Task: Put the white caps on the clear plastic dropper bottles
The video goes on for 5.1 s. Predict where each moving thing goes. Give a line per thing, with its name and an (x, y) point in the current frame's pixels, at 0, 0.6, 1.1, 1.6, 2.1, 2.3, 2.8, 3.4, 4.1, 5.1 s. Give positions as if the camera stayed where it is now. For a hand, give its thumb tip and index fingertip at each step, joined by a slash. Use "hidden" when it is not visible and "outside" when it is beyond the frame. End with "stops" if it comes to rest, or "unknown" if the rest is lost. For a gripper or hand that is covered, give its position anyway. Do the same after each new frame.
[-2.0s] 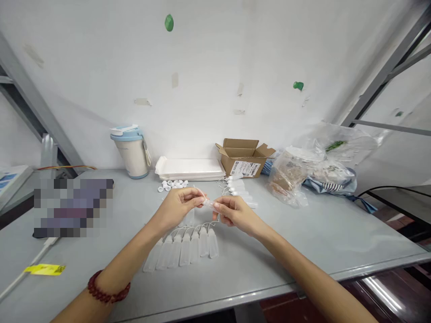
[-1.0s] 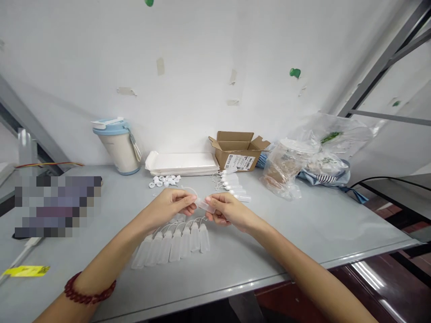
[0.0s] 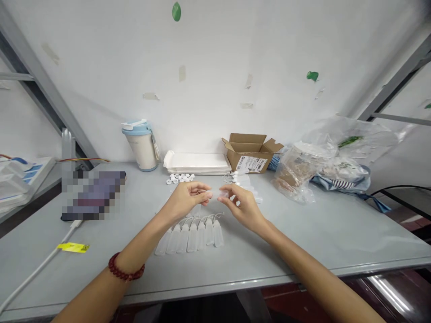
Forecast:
clear plastic dropper bottle: (219, 195) (218, 194) (222, 194) (222, 195) (223, 196) (225, 195) (252, 168) (246, 170) (242, 180) (244, 180)
white bottle cap: (210, 194) (210, 192) (214, 193) (213, 197) (215, 198) (217, 197) (243, 170) (239, 171) (237, 180) (237, 180)
clear plastic dropper bottle: (218, 233) (218, 233) (218, 233) (218, 233) (218, 233) (218, 233) (218, 233) (218, 233) (218, 233) (224, 220)
left hand: (215, 193)/(213, 191) (213, 186)/(211, 202) (216, 189)/(216, 201) (217, 198)/(212, 204) (219, 195)/(212, 211) (220, 194)/(211, 211) (189, 177)/(187, 180) (171, 183)/(174, 181) (177, 182)/(183, 181) (178, 184)/(181, 183)
right hand: (220, 198)/(220, 192) (224, 192)/(221, 192) (228, 188)/(224, 191) (227, 188)/(225, 198) (227, 188)/(224, 197) (229, 186)/(227, 198) (257, 165)/(253, 168) (252, 171)/(249, 168) (239, 182)/(235, 179) (225, 231)/(220, 232)

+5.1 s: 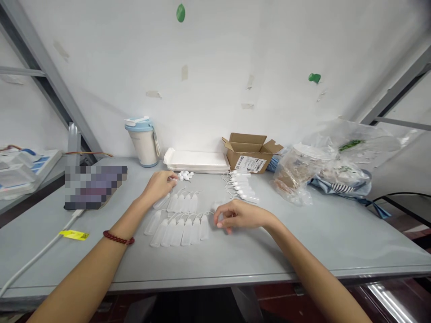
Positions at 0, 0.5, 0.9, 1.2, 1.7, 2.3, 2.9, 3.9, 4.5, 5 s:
clear plastic dropper bottle: (219, 216) (214, 197) (209, 204) (212, 204) (214, 197) (217, 195) (218, 195) (219, 195) (215, 193) (216, 192)
white bottle cap: (175, 179) (204, 192) (209, 193) (207, 195) (207, 194) (210, 191) (211, 193) (212, 195) (207, 192) (209, 190)
left hand: (177, 180)/(179, 179) (204, 192)/(205, 192) (207, 193)/(213, 191) (207, 196)/(208, 198) (210, 192)/(210, 196) (211, 186)/(206, 203) (214, 193)/(214, 198) (215, 194)/(214, 200) (210, 187)/(205, 200) (209, 189)/(208, 196)
right hand: (219, 226)/(214, 228) (211, 212)/(212, 213) (213, 222)/(214, 224) (220, 216)/(222, 213) (218, 199)/(226, 198) (220, 194)/(228, 195) (223, 192)/(228, 195) (224, 188)/(228, 195) (220, 190)/(220, 190) (221, 188)/(224, 202)

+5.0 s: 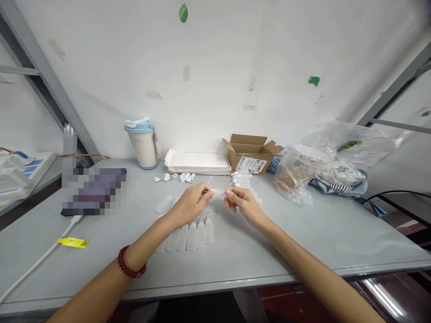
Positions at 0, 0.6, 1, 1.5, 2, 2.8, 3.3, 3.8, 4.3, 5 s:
clear plastic dropper bottle: (220, 195) (220, 196) (219, 195) (221, 196) (244, 177) stops
white bottle cap: (212, 193) (213, 194) (212, 194) (213, 195) (236, 177) stops
clear plastic dropper bottle: (209, 231) (209, 231) (209, 231) (209, 231) (209, 231) (209, 231) (209, 231) (209, 231) (208, 231) (219, 205)
white bottle cap: hidden hidden hidden hidden hidden (162, 179) (163, 181) (170, 185) (191, 183) (203, 190)
left hand: (213, 191)/(211, 198) (215, 193)/(214, 200) (216, 191)/(212, 207) (214, 194)/(211, 205) (189, 177)/(187, 185) (163, 182)/(166, 176) (163, 184)/(164, 184) (172, 186)/(167, 189) (201, 186)/(191, 189) (211, 193)/(206, 192)
right hand: (225, 190)/(228, 204) (226, 187)/(231, 207) (226, 188)/(230, 207) (226, 188)/(234, 208) (248, 173)/(250, 185) (252, 176)/(252, 184) (253, 175)/(257, 187) (258, 170)/(259, 179) (207, 228)/(218, 231) (218, 209)/(224, 210)

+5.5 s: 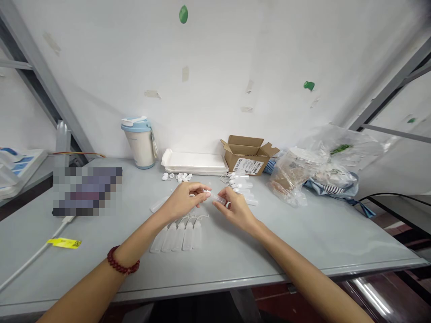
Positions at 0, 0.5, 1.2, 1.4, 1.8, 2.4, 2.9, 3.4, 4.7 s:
left hand: (212, 193)/(212, 193) (209, 189)/(208, 194) (211, 195)/(210, 198) (210, 195)/(210, 200) (211, 196)/(212, 198) (211, 197)/(210, 195) (212, 196)/(208, 193) (211, 191)/(208, 194) (215, 195)/(210, 207)

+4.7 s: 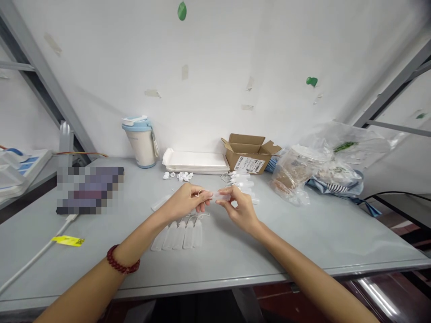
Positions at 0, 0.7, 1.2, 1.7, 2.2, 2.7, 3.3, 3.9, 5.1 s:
clear plastic dropper bottle: (219, 196) (219, 197) (221, 195) (221, 196) (228, 186) (258, 172) (251, 181) (250, 183) (244, 179)
white bottle cap: (211, 196) (211, 195) (212, 193) (212, 196) (219, 183) (249, 169) (240, 179) (239, 180) (235, 178)
clear plastic dropper bottle: (197, 233) (197, 233) (197, 233) (197, 233) (197, 233) (197, 233) (197, 233) (197, 233) (207, 210)
white bottle cap: hidden hidden hidden hidden hidden hidden (168, 182) (172, 177) (200, 185)
left hand: (215, 193)/(210, 206) (213, 192)/(207, 206) (215, 190)/(210, 204) (215, 195)/(213, 200) (198, 180)/(199, 188) (166, 181)/(170, 177) (168, 183)/(172, 181) (176, 179)/(175, 175) (204, 185)/(201, 185)
right hand: (219, 199)/(220, 196) (218, 200)/(221, 197) (220, 198)/(222, 195) (219, 199)/(223, 197) (227, 187)/(231, 186) (255, 173)/(255, 170) (248, 187)/(247, 183) (250, 189)/(249, 186) (206, 225)/(202, 221)

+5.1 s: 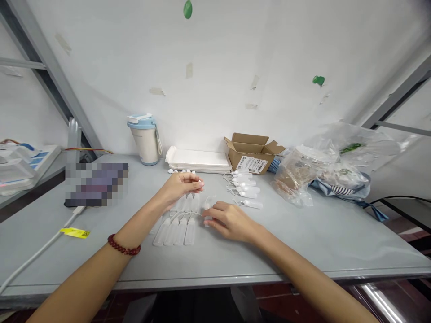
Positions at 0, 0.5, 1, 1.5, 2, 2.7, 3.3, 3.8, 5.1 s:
clear plastic dropper bottle: (208, 208) (209, 201) (216, 200) (215, 200) (219, 203) (217, 200) (221, 201) stops
white bottle cap: (201, 183) (207, 189) (209, 192) (209, 191) (212, 194) stops
left hand: (205, 184)/(202, 183) (207, 188)/(210, 185) (209, 194)/(210, 187) (212, 193)/(210, 188) (213, 193)/(214, 195) (216, 190)/(201, 204) (217, 196)/(215, 201) (215, 201)/(216, 198) (215, 195)/(214, 201)
right hand: (207, 223)/(203, 219) (209, 216)/(204, 211) (214, 205)/(216, 205) (213, 202)/(220, 202) (219, 196)/(224, 199) (216, 197)/(223, 197) (218, 194)/(225, 196) stops

